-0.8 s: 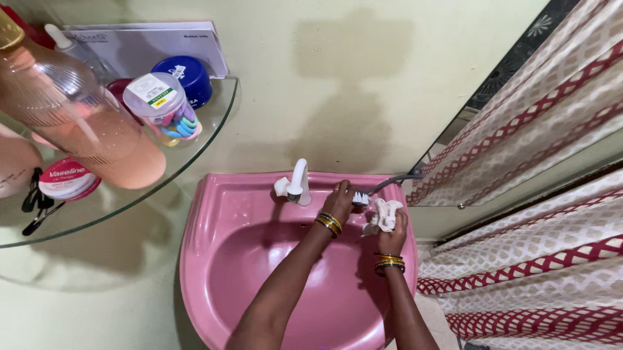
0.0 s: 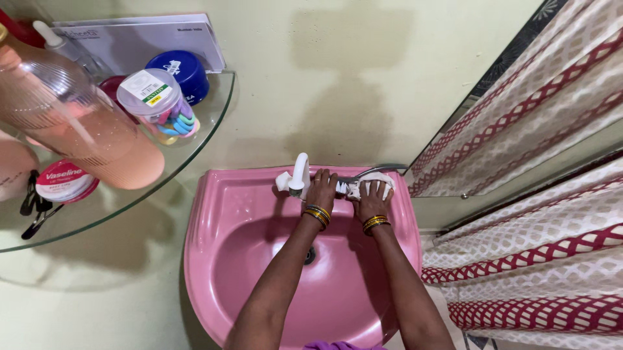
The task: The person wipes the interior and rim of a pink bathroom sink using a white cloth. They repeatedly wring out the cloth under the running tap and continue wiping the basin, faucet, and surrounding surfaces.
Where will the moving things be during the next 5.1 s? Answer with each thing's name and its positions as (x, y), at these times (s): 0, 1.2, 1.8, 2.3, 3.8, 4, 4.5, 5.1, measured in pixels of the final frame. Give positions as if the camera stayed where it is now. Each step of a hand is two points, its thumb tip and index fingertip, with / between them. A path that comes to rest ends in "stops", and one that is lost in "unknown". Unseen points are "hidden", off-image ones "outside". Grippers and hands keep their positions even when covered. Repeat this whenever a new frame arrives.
white cloth: (373, 184) (402, 175) (405, 213) (413, 262) (427, 267) (417, 256) (408, 251) (403, 250)
left hand: (329, 188)/(334, 173) (405, 197)/(412, 179) (416, 244)/(421, 212) (403, 269)/(403, 258) (417, 279)/(418, 259) (411, 262)/(405, 253) (399, 258)/(396, 248) (395, 244)/(388, 232)
right hand: (355, 203)/(364, 181) (409, 183)/(405, 179) (408, 236)/(409, 227) (405, 276)/(406, 259) (426, 278)/(429, 258) (427, 261)/(420, 243) (421, 251)/(421, 238) (427, 247)/(425, 235)

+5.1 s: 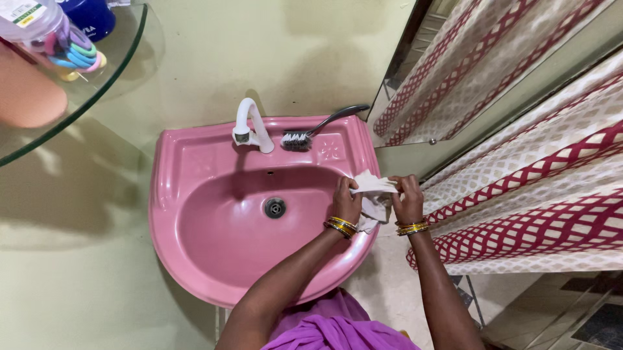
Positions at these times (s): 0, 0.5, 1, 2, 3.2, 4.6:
white cloth: (372, 196) (370, 198) (376, 198) (313, 280) (201, 271) (166, 172)
left hand: (363, 192)/(356, 181) (371, 230)/(368, 203) (367, 241)/(358, 215) (296, 301)/(298, 280) (209, 284)/(188, 273) (158, 177)/(159, 168)
right hand: (395, 191)/(392, 179) (371, 218)/(371, 199) (370, 218)/(368, 192) (318, 291)/(315, 267) (218, 291)/(209, 272) (178, 180)/(160, 164)

